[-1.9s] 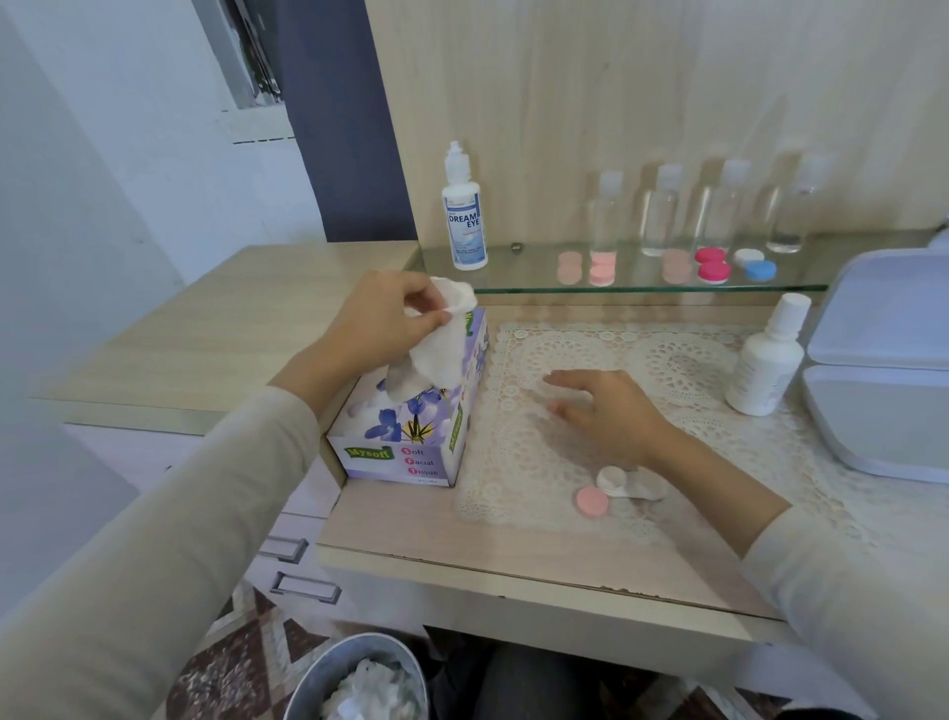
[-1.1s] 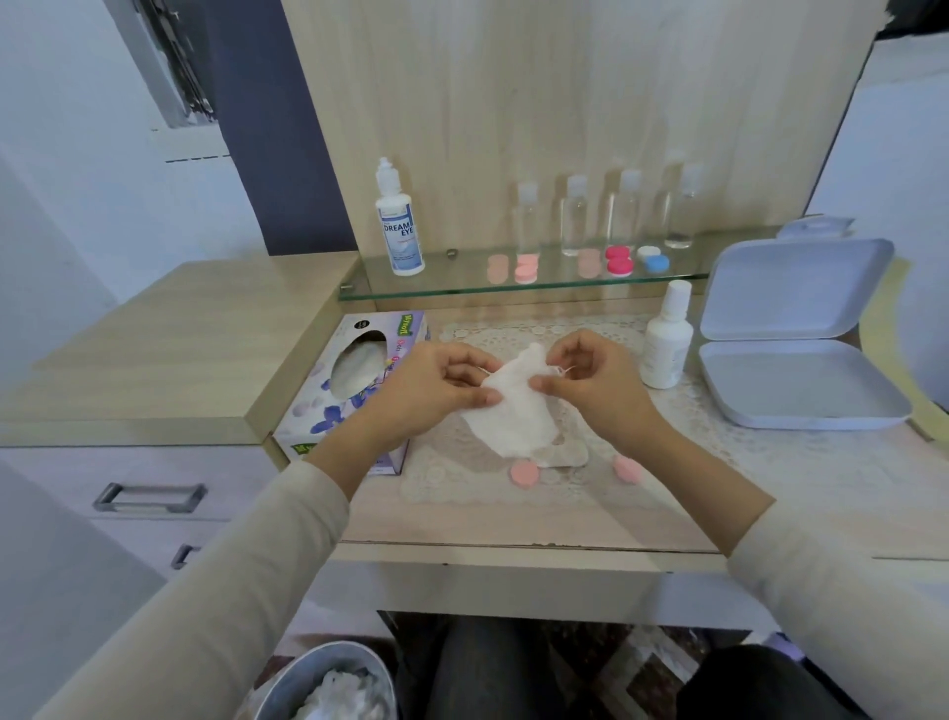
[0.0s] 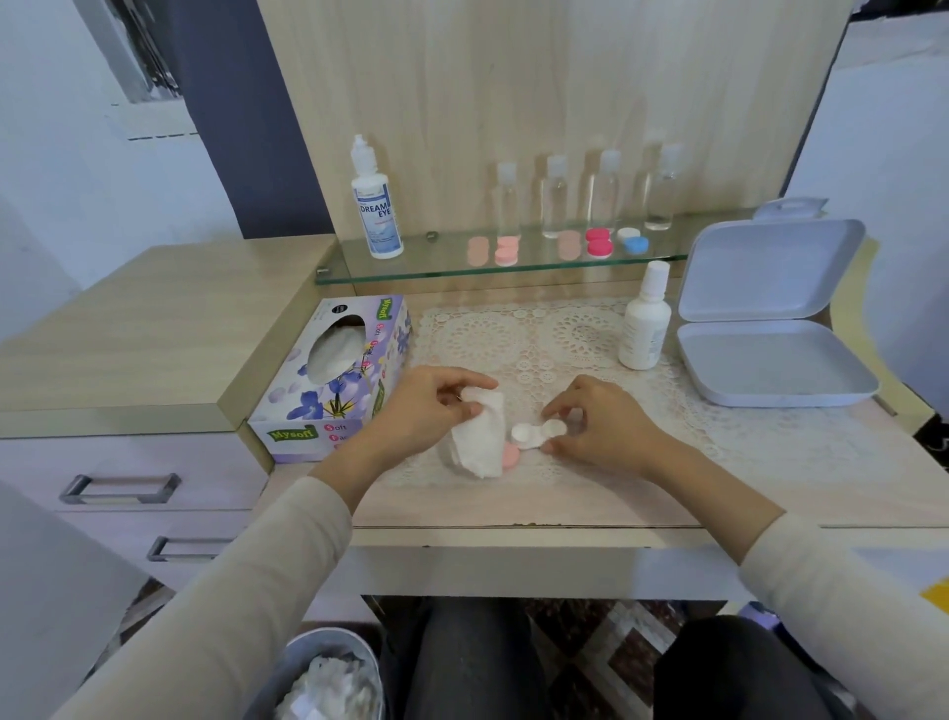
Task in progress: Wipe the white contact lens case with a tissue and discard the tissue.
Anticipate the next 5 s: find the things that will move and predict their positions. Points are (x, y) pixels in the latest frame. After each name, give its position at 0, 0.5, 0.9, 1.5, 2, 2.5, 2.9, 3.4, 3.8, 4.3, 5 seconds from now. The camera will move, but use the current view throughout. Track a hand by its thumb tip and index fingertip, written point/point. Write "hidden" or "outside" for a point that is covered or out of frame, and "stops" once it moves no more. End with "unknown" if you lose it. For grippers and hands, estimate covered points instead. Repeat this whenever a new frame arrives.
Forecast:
white tissue: (479, 432) (510, 439) (519, 445) (525, 435) (517, 442) (521, 441) (523, 435) (516, 441) (512, 412) (538, 418) (618, 400)
white contact lens case: (538, 434) (546, 433) (547, 430) (550, 429) (547, 429) (547, 430) (550, 428) (546, 428) (549, 417) (542, 414) (536, 419)
left hand: (476, 405)/(497, 384) (516, 416)/(511, 406) (537, 454)/(533, 434) (527, 440)/(532, 430) (526, 442)/(523, 432) (524, 442)/(526, 437) (531, 445)/(533, 439) (511, 437)/(519, 430) (507, 403)/(515, 395) (525, 406)/(534, 394) (528, 433)/(526, 399)
right hand: (537, 442)/(537, 413) (543, 442)/(539, 424) (545, 438)/(544, 425) (547, 439)/(550, 429) (547, 441)/(542, 426) (549, 439)/(545, 428) (549, 437)/(546, 424) (544, 438)/(541, 424) (554, 425)/(556, 405) (542, 430)/(543, 398) (608, 403)/(617, 396)

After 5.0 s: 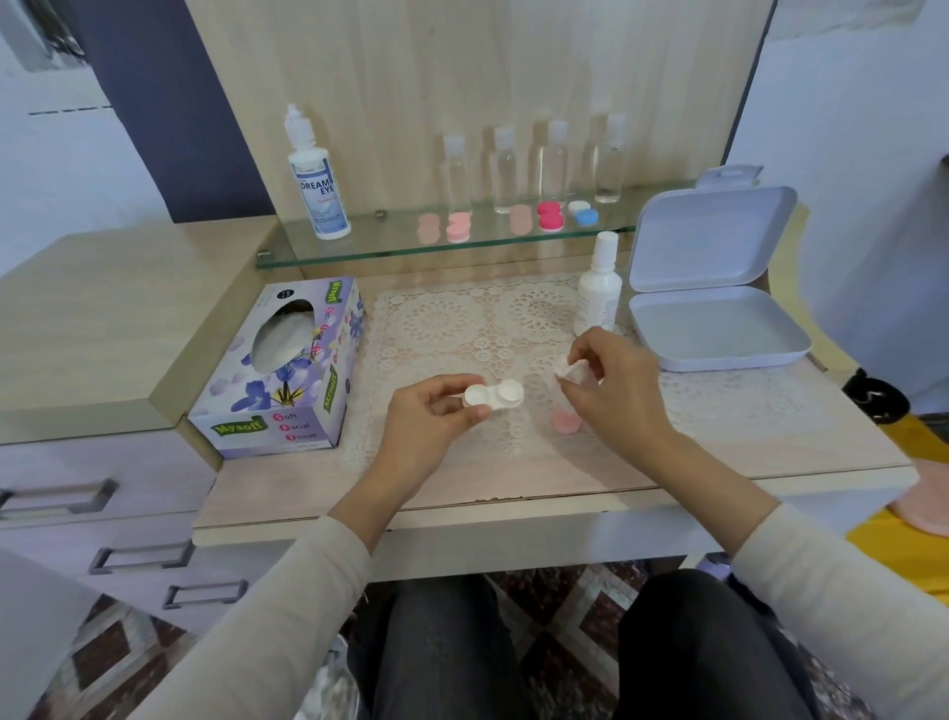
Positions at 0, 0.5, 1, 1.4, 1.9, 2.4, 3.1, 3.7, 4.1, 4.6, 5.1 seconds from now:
white tissue: (574, 371) (524, 393) (520, 407) (522, 410) (523, 410) (522, 412) (506, 374) (510, 414) (512, 419) (512, 417) (499, 403)
white contact lens case: (494, 395) (496, 407) (496, 411) (496, 411) (496, 411) (496, 410) (500, 394) (502, 386) (507, 385) (519, 379) (530, 382)
left hand: (487, 409)/(484, 376) (496, 423)/(495, 396) (496, 426)/(496, 399) (496, 427)/(496, 398) (497, 427)/(495, 398) (497, 424)/(497, 396) (478, 376)/(484, 379) (447, 366)/(469, 369) (496, 390)/(508, 388) (503, 395)/(503, 386) (500, 386)/(496, 379)
right hand: (564, 375)/(572, 367) (517, 406)/(518, 400) (523, 418)/(527, 413) (523, 419)/(523, 411) (523, 423)/(521, 408) (524, 421)/(526, 410) (526, 391)/(500, 372) (508, 390)/(505, 390) (516, 387)/(510, 394) (534, 378)/(526, 397) (536, 379)/(524, 387)

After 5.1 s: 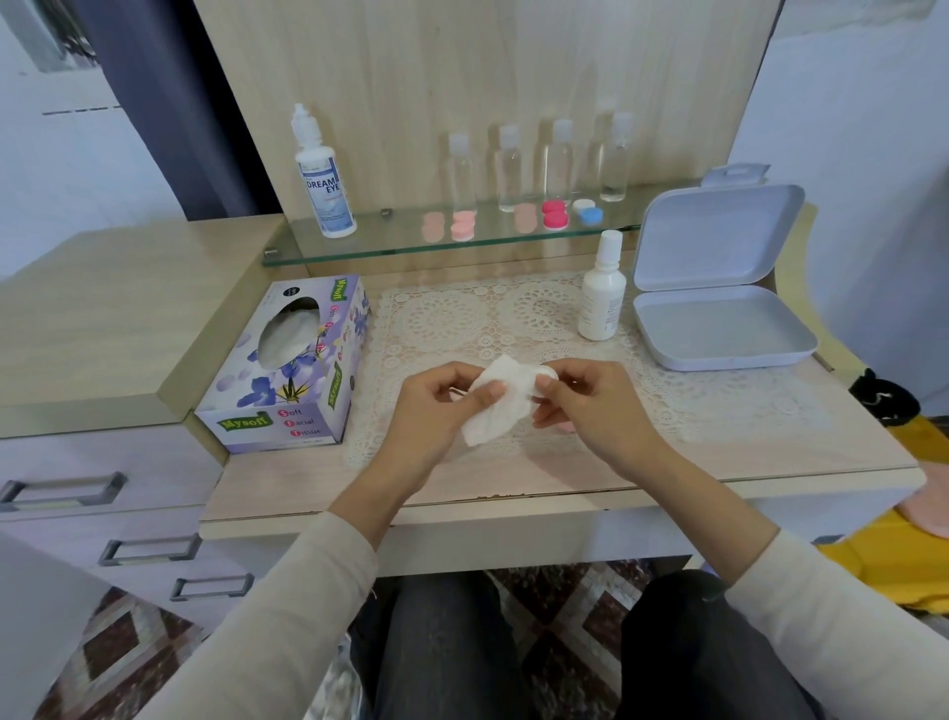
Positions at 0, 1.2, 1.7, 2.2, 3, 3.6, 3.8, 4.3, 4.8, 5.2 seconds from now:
white tissue: (501, 401) (499, 407) (498, 412) (500, 405) (539, 412) (538, 416) (536, 418) (531, 424) (543, 410) (545, 424)
white contact lens case: (532, 380) (505, 382) (505, 382) (505, 372) (498, 391) (501, 401) (502, 403) (498, 402) (503, 400) (517, 394)
left hand: (503, 384)/(498, 377) (502, 392)/(492, 393) (494, 405)/(503, 361) (509, 387)/(501, 359) (489, 391)/(489, 363) (495, 400)/(505, 385) (501, 401)/(511, 388) (493, 398)/(505, 386) (501, 397)/(509, 381) (502, 391)/(503, 371)
right hand: (539, 377)/(527, 385) (525, 388)/(504, 388) (526, 388)/(515, 386) (476, 402)/(492, 410) (533, 400)/(540, 400) (532, 402)/(528, 398) (521, 404)/(545, 405) (517, 411)/(530, 403) (540, 389)/(541, 403) (541, 413)/(533, 377)

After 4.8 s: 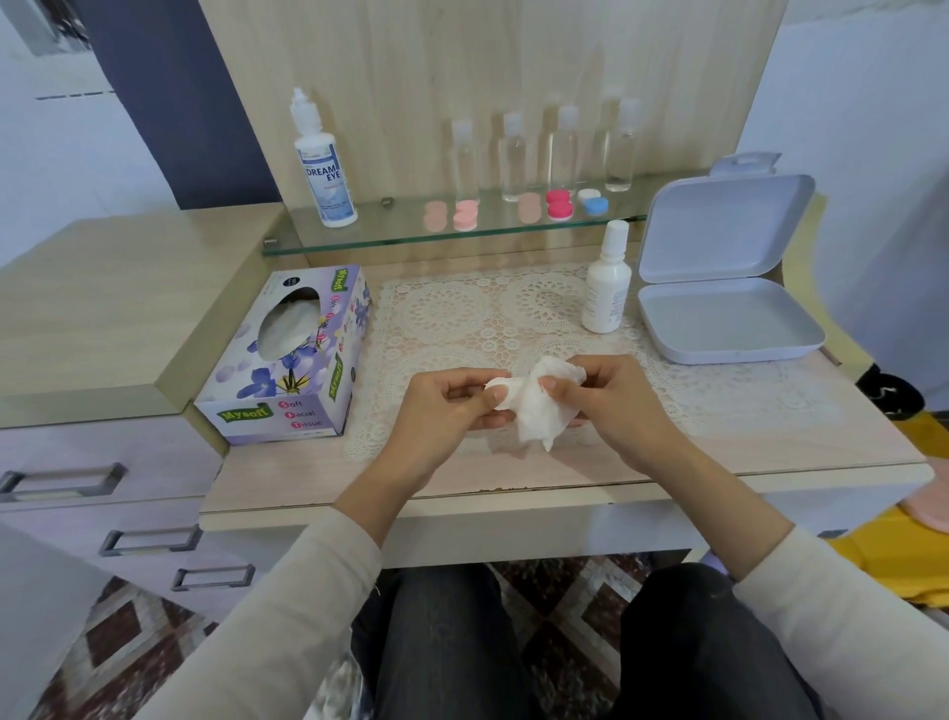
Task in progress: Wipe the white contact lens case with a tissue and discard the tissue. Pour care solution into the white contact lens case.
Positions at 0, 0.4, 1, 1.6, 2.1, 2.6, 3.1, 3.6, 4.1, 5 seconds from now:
white tissue: (546, 402) (547, 417) (570, 397) (400, 450) (267, 677) (303, 700) (296, 708) (296, 708) (296, 708) hidden
left hand: (504, 389)/(512, 373) (505, 383)/(506, 363) (513, 401)/(511, 384) (332, 446)/(339, 427) (174, 706)/(187, 700) outside outside outside (254, 516)/(268, 502) (469, 409)/(450, 371)
right hand: (543, 381)/(545, 396) (544, 406)/(537, 369) (571, 375)/(572, 388) (407, 438)/(391, 449) (259, 665)/(275, 679) (288, 689)/(292, 695) (263, 669)/(288, 678) (201, 652)/(224, 668) (270, 518)/(268, 512) (594, 295)/(634, 264)

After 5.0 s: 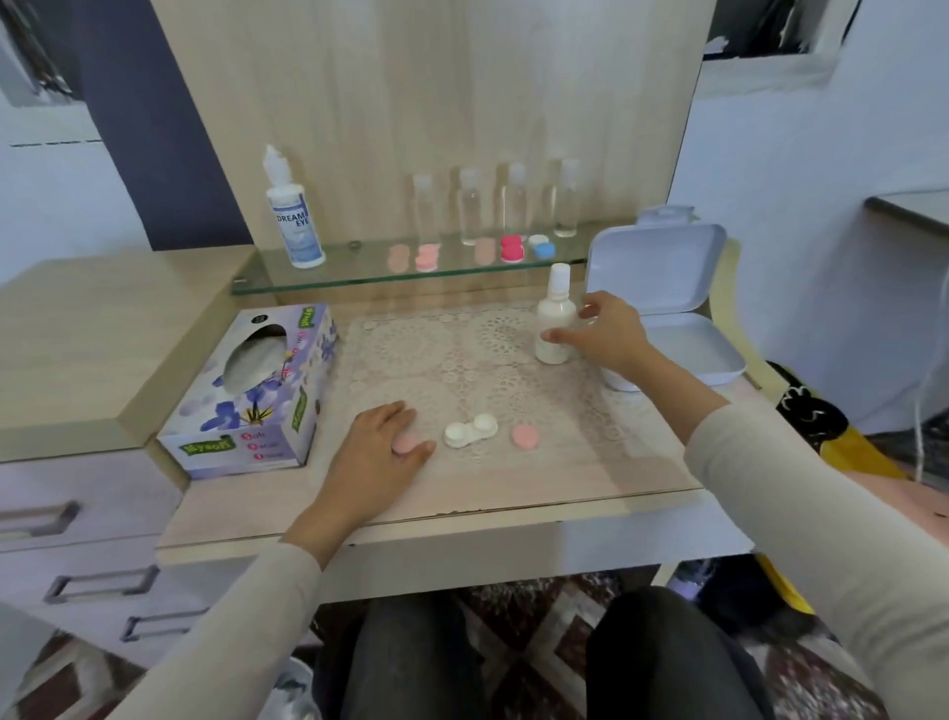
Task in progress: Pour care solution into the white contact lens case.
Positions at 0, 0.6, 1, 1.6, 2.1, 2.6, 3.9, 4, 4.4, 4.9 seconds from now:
small white solution bottle: (555, 327) (552, 355) (560, 387) (562, 387) (561, 388) (561, 387) (512, 397) stops
white bottle cap: (559, 279) (556, 305) (566, 334) (570, 335) (557, 288) (387, 413) stops
left hand: (429, 438)/(412, 402) (410, 402)/(393, 373) (534, 347)/(580, 303) (561, 333)/(593, 312) (585, 283)/(551, 292) (395, 423)/(391, 405) (469, 441)/(458, 425) stops
right hand: (543, 329)/(579, 301) (536, 360)/(550, 345) (552, 406)/(551, 370) (553, 406)/(554, 374) (549, 406)/(557, 374) (545, 405)/(561, 368) (523, 398)/(486, 366) (521, 401)/(484, 368) (516, 399)/(479, 365) (512, 396)/(479, 366)

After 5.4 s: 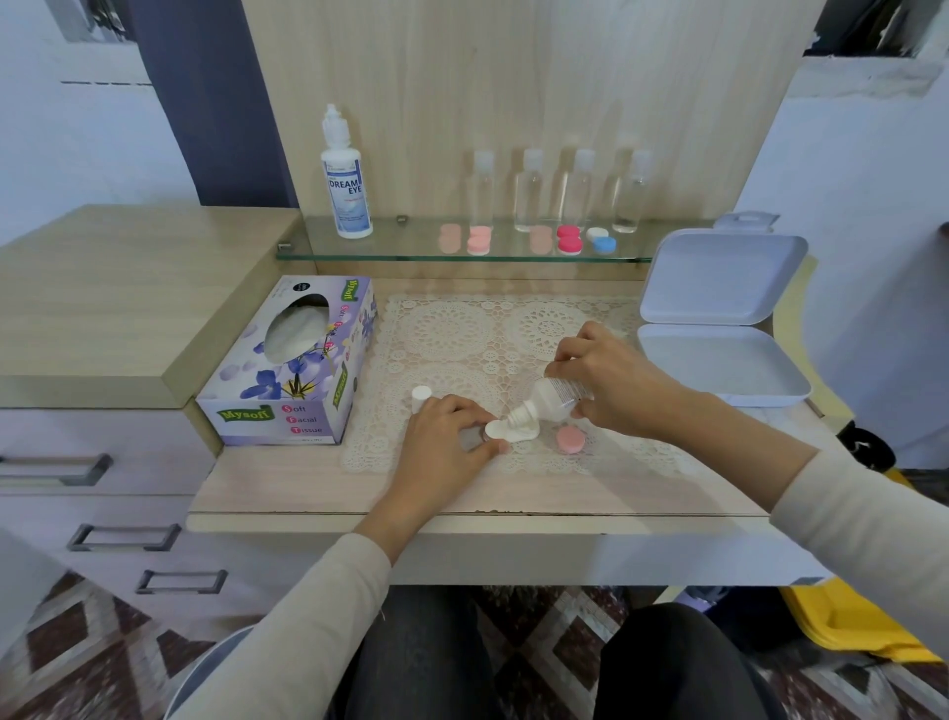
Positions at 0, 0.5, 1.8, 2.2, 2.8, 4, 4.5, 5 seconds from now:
small white solution bottle: (558, 396) (576, 391) (584, 400) (585, 402) (588, 405) (606, 390) stops
white bottle cap: (421, 395) (421, 395) (421, 395) (421, 395) (421, 395) (429, 389) (642, 306) (630, 329)
left hand: (510, 437)/(499, 417) (508, 437)/(499, 409) (505, 437)/(503, 416) (505, 437)/(501, 416) (506, 435)/(501, 416) (439, 388)/(436, 356) (652, 316)/(658, 285) (627, 353)/(645, 311)
right hand: (568, 399)/(532, 363) (583, 403)/(559, 351) (592, 406)/(559, 366) (593, 408)/(562, 368) (596, 414)/(572, 369) (592, 413)/(607, 369) stops

